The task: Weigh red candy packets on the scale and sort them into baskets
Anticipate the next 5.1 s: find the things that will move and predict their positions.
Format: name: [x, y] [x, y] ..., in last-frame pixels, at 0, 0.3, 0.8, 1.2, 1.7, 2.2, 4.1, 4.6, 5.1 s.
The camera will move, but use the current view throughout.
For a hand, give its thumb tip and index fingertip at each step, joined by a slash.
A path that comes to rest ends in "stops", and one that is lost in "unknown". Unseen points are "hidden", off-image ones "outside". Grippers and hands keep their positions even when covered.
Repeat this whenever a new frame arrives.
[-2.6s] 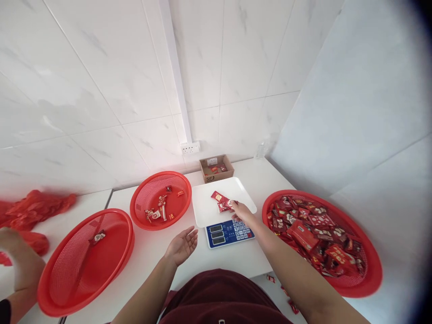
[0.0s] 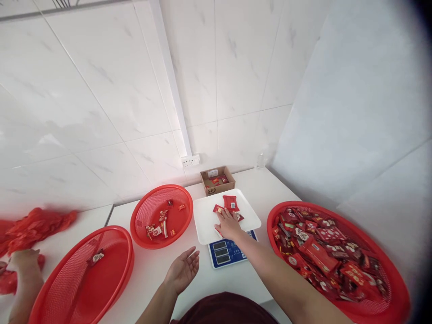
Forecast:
red plastic mesh basket: [83, 274] [83, 274] [83, 274] [83, 274] [83, 274] [83, 274] [83, 274] [92, 255] [98, 243]
red plastic mesh basket: [162, 216] [162, 216] [162, 216] [162, 216] [162, 216] [162, 216] [162, 216] [161, 242] [159, 276]
left hand: [194, 250]/[195, 248] [194, 251]/[195, 249] [204, 252]/[206, 248] [208, 252]/[210, 249] [205, 252]/[207, 249] [203, 252]/[204, 249] [139, 251]/[129, 237] unknown
right hand: [215, 225]/[216, 213] [224, 223]/[224, 212] [286, 250]/[283, 240] [282, 244]/[284, 234] [281, 232]/[279, 229] [289, 233]/[284, 236] [269, 244]/[273, 233] stops

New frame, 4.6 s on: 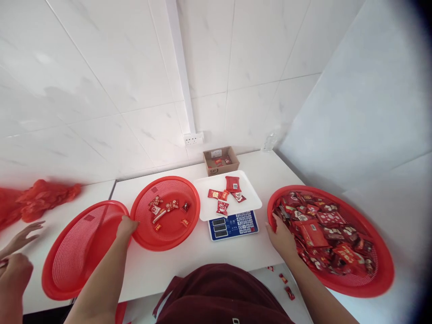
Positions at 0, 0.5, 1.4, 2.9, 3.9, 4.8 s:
red plastic mesh basket: [103, 226] [99, 216] [132, 190] [161, 196] stops
red plastic mesh basket: [163, 216] [161, 245] [85, 263] stops
red candy packet with gold label: [215, 193] [215, 193] [215, 193] [215, 193] [214, 195] [228, 202]
dark red candy packet with white picture: [239, 196] [239, 196] [239, 196] [238, 196] [184, 206] [188, 194]
right hand: [268, 223]/[272, 214] [267, 223]/[272, 214] [267, 222]/[272, 214] [246, 208]/[244, 199] [226, 201]/[221, 195] [224, 197]/[224, 196]

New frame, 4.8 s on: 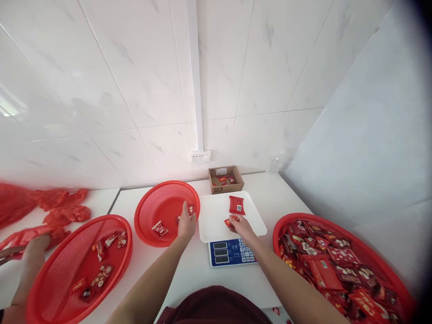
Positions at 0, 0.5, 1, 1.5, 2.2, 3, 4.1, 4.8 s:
red candy packet with gold label: [230, 224] [172, 229] [172, 229] hidden hidden hidden hidden hidden
dark red candy packet with white picture: [191, 211] [181, 225] [181, 225] [181, 225] hidden hidden hidden hidden
red packet with QR code: [237, 205] [234, 201] [229, 212] [170, 220] stops
large red packet with white picture: hidden hidden hidden hidden hidden [293, 228] [220, 255] [217, 220]
left hand: [193, 214]/[188, 203] [179, 247]/[178, 234] [180, 247]/[179, 234] [177, 237]/[179, 231] [184, 229]/[180, 220] [203, 235]/[198, 222] [228, 250]/[225, 245] [218, 223]/[211, 213]
right hand: [227, 218]/[227, 217] [225, 210]/[226, 199] [227, 215]/[227, 211] [231, 234]/[228, 224] [294, 250]/[290, 240] [304, 230]/[302, 229] [295, 275]/[295, 260] [306, 245]/[306, 247]

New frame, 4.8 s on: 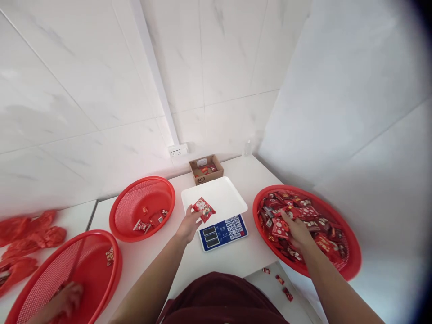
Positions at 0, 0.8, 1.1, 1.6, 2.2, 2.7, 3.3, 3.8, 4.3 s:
small red packet with round logo: hidden [218, 225] [220, 224] [229, 206] [219, 198] stops
small orange-red candy packet: hidden hidden hidden [196, 251] [183, 276] [191, 281] [216, 198] stops
red packet with white dotted pattern: [280, 227] [212, 252] [212, 245] [192, 255] [182, 271] [193, 272] [191, 271] [222, 273] [232, 278]
left hand: [202, 212]/[195, 204] [216, 240]/[215, 236] [218, 237]/[215, 230] [197, 246]/[192, 240] [191, 268]/[186, 257] [204, 273]/[200, 264] [197, 268]/[195, 263] [233, 285]/[223, 275] [231, 271]/[226, 277]
right hand: [279, 212]/[279, 214] [212, 228]/[210, 232] [213, 226]/[212, 224] [223, 207]/[221, 210] [212, 248]/[212, 249] [206, 271]/[209, 276] [225, 217]/[225, 211] [222, 274]/[228, 281] [231, 268]/[238, 278]

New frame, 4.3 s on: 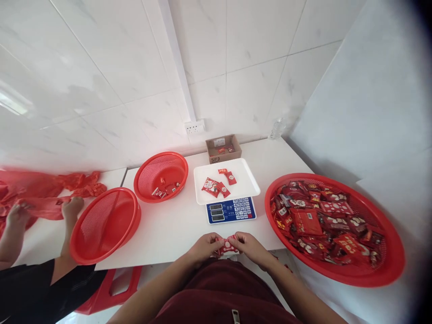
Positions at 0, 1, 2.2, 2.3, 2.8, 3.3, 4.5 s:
red plastic mesh basket: [161, 177] [161, 177] [161, 177] [161, 177] [165, 208] [142, 247] [104, 243]
red plastic mesh basket: [105, 226] [105, 226] [105, 226] [105, 226] [99, 222] [132, 180] [157, 182]
red packet with white dotted pattern: [227, 246] [215, 170] stops
left hand: [227, 240]/[223, 245] [228, 184]/[226, 170] [158, 191]/[140, 191] [156, 193]/[136, 191] [140, 205]/[129, 192] [127, 212]/[136, 201] [176, 193]/[178, 186]
right hand: [228, 238]/[234, 248] [238, 227]/[236, 227] [263, 218]/[267, 206] stops

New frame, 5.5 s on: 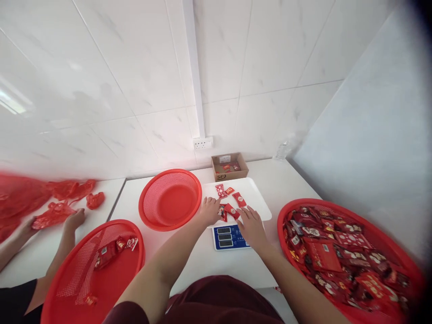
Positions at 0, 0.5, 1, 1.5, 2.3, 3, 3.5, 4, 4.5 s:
red plastic mesh basket: [170, 199] [170, 199] [171, 199] [171, 198] [171, 197] [165, 191] stops
large red packet with white picture: [221, 214] [199, 197] [172, 199] stops
small red packet with round logo: [233, 212] [230, 208] [192, 197] [177, 207] stops
small red packet with round logo: [240, 200] [240, 200] [240, 200] [240, 200] [232, 192] [286, 211] hidden hidden hidden
red packet with white dotted pattern: [221, 191] [221, 191] [221, 191] [215, 190] [180, 203] stops
large flat red packet: [324, 255] [324, 255] [324, 255] [324, 255] [324, 255] [324, 255] [324, 255] [319, 250] [314, 246]
left hand: [222, 216]/[221, 204] [204, 202]/[197, 193] [192, 219]/[191, 210] [190, 219]/[190, 211] [190, 219]/[190, 211] [182, 211]/[180, 202] [210, 234]/[210, 222] [210, 240]/[212, 229] [221, 241]/[222, 231]
right hand: [240, 219]/[236, 211] [234, 211]/[230, 204] [207, 196]/[206, 186] [216, 194]/[210, 191] [232, 192]/[229, 192] [279, 213]/[281, 202] [295, 245]/[294, 232] [289, 240]/[289, 224] [324, 241]/[323, 230]

